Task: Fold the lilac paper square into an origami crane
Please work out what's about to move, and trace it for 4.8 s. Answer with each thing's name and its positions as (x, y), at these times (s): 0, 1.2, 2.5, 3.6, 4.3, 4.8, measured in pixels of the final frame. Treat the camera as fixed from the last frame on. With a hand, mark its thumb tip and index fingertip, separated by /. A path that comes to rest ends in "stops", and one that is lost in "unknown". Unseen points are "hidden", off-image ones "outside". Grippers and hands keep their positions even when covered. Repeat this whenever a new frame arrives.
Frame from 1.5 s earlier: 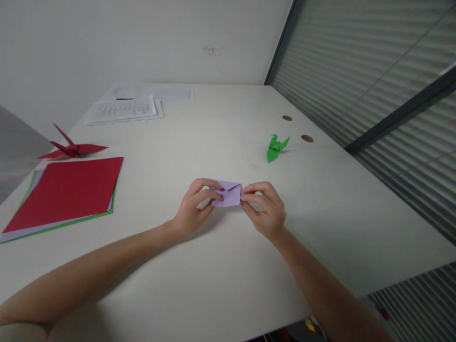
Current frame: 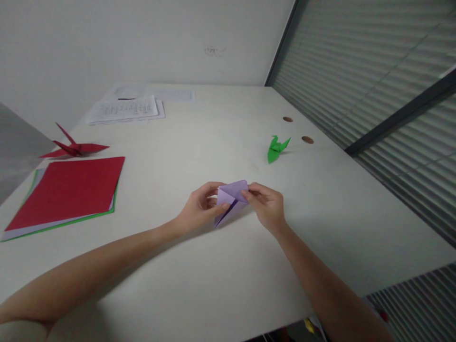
left hand: (229, 204)/(228, 190) (229, 200)/(220, 202) (228, 205)/(227, 202) (223, 196)/(217, 200) stops
right hand: (241, 192)/(240, 194) (240, 194)/(249, 180) (233, 198)/(234, 197) (237, 195)/(236, 187) stops

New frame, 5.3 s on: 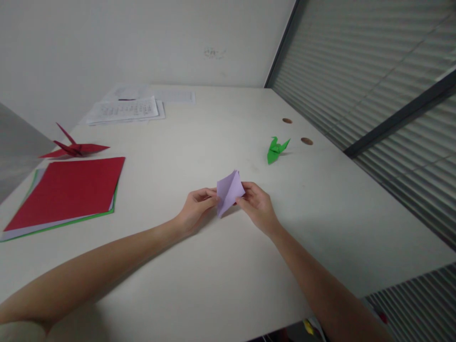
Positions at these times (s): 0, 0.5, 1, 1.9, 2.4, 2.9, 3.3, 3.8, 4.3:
lilac origami paper: (229, 191) (226, 193) (226, 193) (226, 194) (220, 197) (222, 194) (224, 191) (225, 189) (226, 195)
left hand: (223, 199)/(218, 201) (227, 202)/(229, 194) (227, 202)/(229, 195) (225, 202)/(230, 192) (225, 202)/(215, 180) (223, 203)/(214, 180) (225, 204)/(212, 174) (206, 184)/(200, 181) (216, 190)/(212, 191)
right hand: (234, 197)/(235, 188) (229, 207)/(222, 189) (229, 206)/(226, 186) (233, 201)/(232, 185) (231, 206)/(235, 200) (235, 198)/(238, 186) (238, 192)/(244, 186) (242, 189)/(247, 184) (238, 192)/(242, 185)

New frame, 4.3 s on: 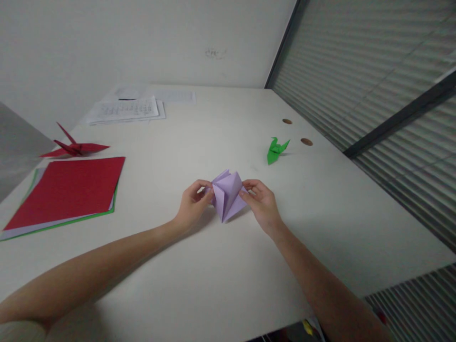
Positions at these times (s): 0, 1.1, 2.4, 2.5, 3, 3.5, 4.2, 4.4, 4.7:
lilac origami paper: (227, 195) (228, 199) (227, 194) (227, 194) (226, 193) (227, 200) (227, 206) (229, 200) (225, 193)
left hand: (216, 190)/(212, 191) (223, 200)/(219, 195) (221, 198)/(217, 190) (220, 194)/(215, 189) (217, 190)/(204, 181) (223, 199)/(212, 195) (226, 202)/(216, 193) (226, 202)/(212, 179) (222, 197)/(206, 178)
right hand: (239, 191)/(242, 185) (236, 194)/(240, 184) (237, 193)/(242, 192) (238, 192)/(242, 191) (238, 191)/(241, 190) (233, 198)/(237, 194) (234, 196)/(234, 200) (238, 192)/(237, 196) (243, 189)/(235, 184)

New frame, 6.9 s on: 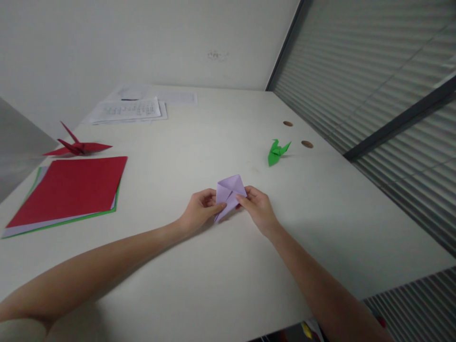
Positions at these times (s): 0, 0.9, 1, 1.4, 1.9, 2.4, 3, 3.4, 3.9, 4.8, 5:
lilac origami paper: (229, 195) (234, 201) (234, 201) (235, 201) (238, 199) (235, 195) (233, 205) (232, 205) (234, 199) (230, 193) (233, 194)
left hand: (230, 205)/(224, 201) (232, 212)/(228, 206) (232, 212)/(228, 206) (231, 212)/(227, 209) (232, 217)/(230, 199) (223, 199)/(225, 206) (227, 216)/(233, 188) (226, 206)/(224, 196) (223, 202)/(220, 198) (226, 201)/(221, 196) (226, 200)/(219, 200)
right hand: (235, 196)/(236, 196) (239, 192)/(241, 198) (240, 193)/(242, 198) (241, 192)/(243, 200) (247, 186)/(248, 197) (249, 185)/(247, 191) (243, 191)/(239, 195) (246, 188)/(241, 193) (239, 197)/(236, 192) stops

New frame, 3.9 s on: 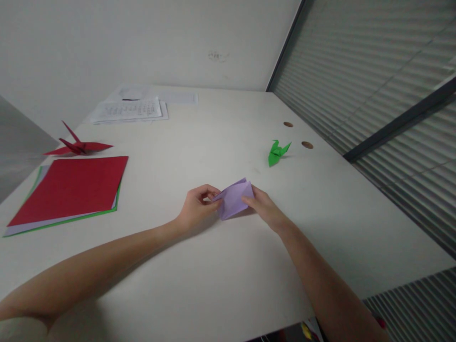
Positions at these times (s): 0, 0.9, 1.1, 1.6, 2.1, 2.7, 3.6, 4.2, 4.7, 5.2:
lilac origami paper: (234, 199) (231, 193) (233, 193) (234, 189) (226, 210) (222, 218) (231, 205) (228, 198) stops
left hand: (224, 202)/(220, 197) (227, 200)/(222, 196) (226, 200)/(220, 200) (226, 198)/(222, 199) (220, 205)/(214, 207) (229, 199)/(226, 201) (228, 224)/(230, 210) (220, 211)/(232, 203) (220, 212)/(232, 202) (221, 211)/(229, 203)
right hand: (240, 196)/(237, 192) (239, 197)/(239, 193) (238, 199)/(237, 192) (238, 196)/(238, 192) (239, 209)/(236, 182) (233, 203)/(232, 199) (231, 200)/(232, 192) (242, 203)/(229, 198) (246, 195)/(242, 194) (242, 205)/(232, 205)

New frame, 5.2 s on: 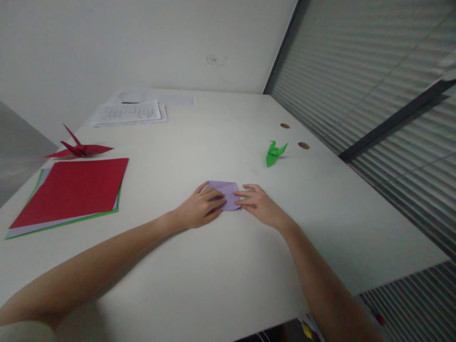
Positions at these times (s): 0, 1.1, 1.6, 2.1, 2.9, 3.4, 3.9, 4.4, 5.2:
left hand: (221, 210)/(228, 203) (222, 222)/(228, 216) (221, 223)/(229, 219) (218, 214)/(233, 211) (223, 219)/(230, 218) (218, 216)/(230, 219) (221, 217)/(227, 213) (218, 222)/(226, 215) (213, 219)/(221, 220)
right hand: (241, 204)/(231, 205) (244, 196)/(240, 196) (241, 194)/(239, 193) (240, 193)/(239, 194) (240, 191)/(240, 194) (240, 192)/(239, 194) (240, 193)/(239, 193) (243, 211)/(237, 207) (233, 200)/(233, 197)

